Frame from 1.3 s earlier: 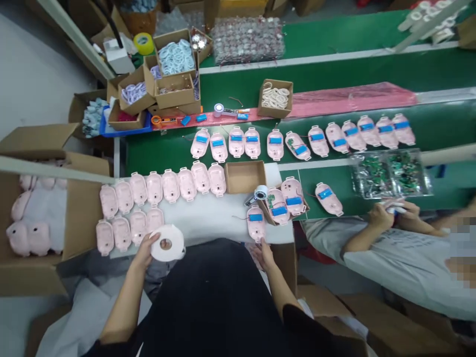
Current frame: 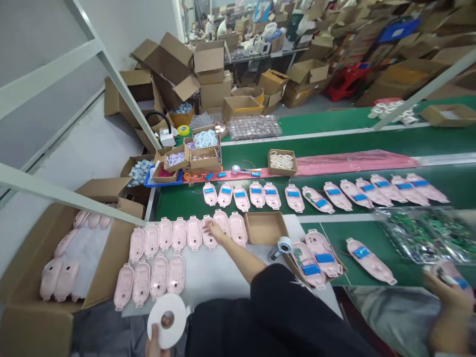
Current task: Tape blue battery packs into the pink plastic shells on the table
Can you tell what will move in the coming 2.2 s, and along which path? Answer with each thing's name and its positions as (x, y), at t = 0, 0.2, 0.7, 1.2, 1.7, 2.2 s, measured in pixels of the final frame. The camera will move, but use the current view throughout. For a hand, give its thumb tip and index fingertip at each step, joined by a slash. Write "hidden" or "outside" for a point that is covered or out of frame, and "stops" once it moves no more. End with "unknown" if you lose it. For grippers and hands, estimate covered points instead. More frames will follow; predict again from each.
white tape roll: (167, 320) (185, 282) (230, 280) (205, 266) (213, 264) hidden
shallow empty cardboard tray: (266, 227) (266, 227) (266, 227) (266, 227) (266, 227) (273, 214)
left hand: (155, 314)/(159, 308) (178, 279)/(176, 273) (226, 266)/(228, 260) (203, 260)/(197, 252) (249, 248)/(245, 237) (264, 234)/(262, 237)
right hand: (205, 223)/(206, 224) (219, 275)/(221, 277) (236, 319)/(249, 293) (279, 265)/(286, 254) (285, 250)/(291, 240) (288, 255)/(303, 245)

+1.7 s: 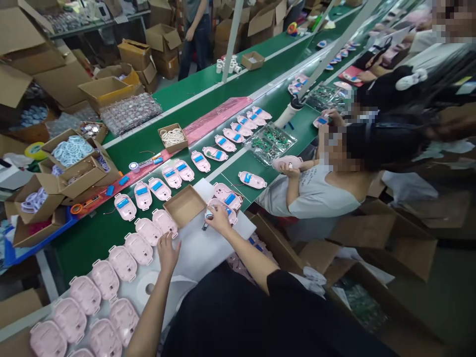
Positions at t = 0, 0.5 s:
left hand: (178, 242)/(173, 234) (180, 223)/(181, 225)

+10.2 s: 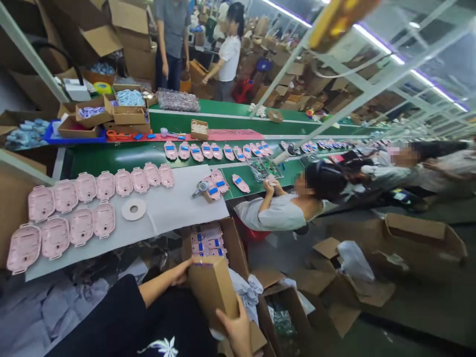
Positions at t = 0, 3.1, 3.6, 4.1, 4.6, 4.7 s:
left hand: (197, 256)/(204, 260) (161, 212)/(160, 212) unknown
right hand: (217, 300)/(223, 285) (193, 210)/(192, 206) (185, 198)/(184, 206) (183, 203)/(181, 210) (185, 207)/(184, 213) (183, 207)/(186, 213)

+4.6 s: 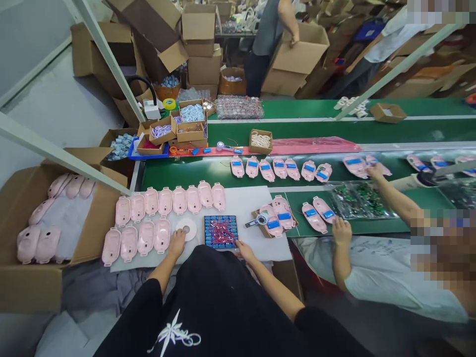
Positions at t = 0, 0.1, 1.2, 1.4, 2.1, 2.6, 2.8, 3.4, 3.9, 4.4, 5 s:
tray of blue battery packs: (221, 232) (221, 232) (220, 231) (221, 232) (227, 230) (248, 189) (250, 191) stops
left hand: (185, 240)/(186, 233) (184, 241)/(185, 234) (188, 237)/(184, 226) (189, 243)/(190, 233) (218, 233)/(214, 226) (238, 188)/(238, 183) (242, 191)/(242, 189) (224, 230)/(224, 223) (195, 263)/(195, 256) (195, 254)/(197, 252) (214, 220)/(213, 210)
right hand: (237, 240)/(235, 246) (236, 241)/(238, 248) (235, 233)/(233, 236) (236, 233)/(234, 235) (242, 231)/(239, 224) (263, 185)/(260, 185) (262, 187)/(261, 190) (262, 220)/(261, 212) (258, 207)/(252, 201) (241, 210)/(238, 203) (222, 213)/(221, 212)

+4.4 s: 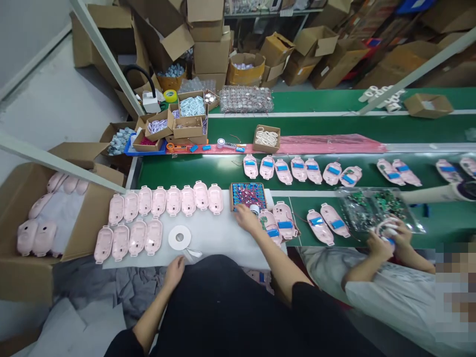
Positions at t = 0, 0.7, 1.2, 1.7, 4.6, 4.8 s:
white tape roll: (179, 237) (179, 237) (181, 237) (175, 239) (271, 230) (271, 230)
empty pink shell: hidden hidden hidden hidden (68, 225) (139, 224)
left hand: (184, 258)/(187, 255) (206, 223)/(206, 211) (173, 253)/(179, 239) (175, 253)/(176, 242) unknown
right hand: (236, 214)/(232, 206) (216, 216)/(216, 214) (199, 252)/(197, 245) (217, 262)/(213, 257) (66, 233)/(76, 236) (139, 237)/(141, 235)

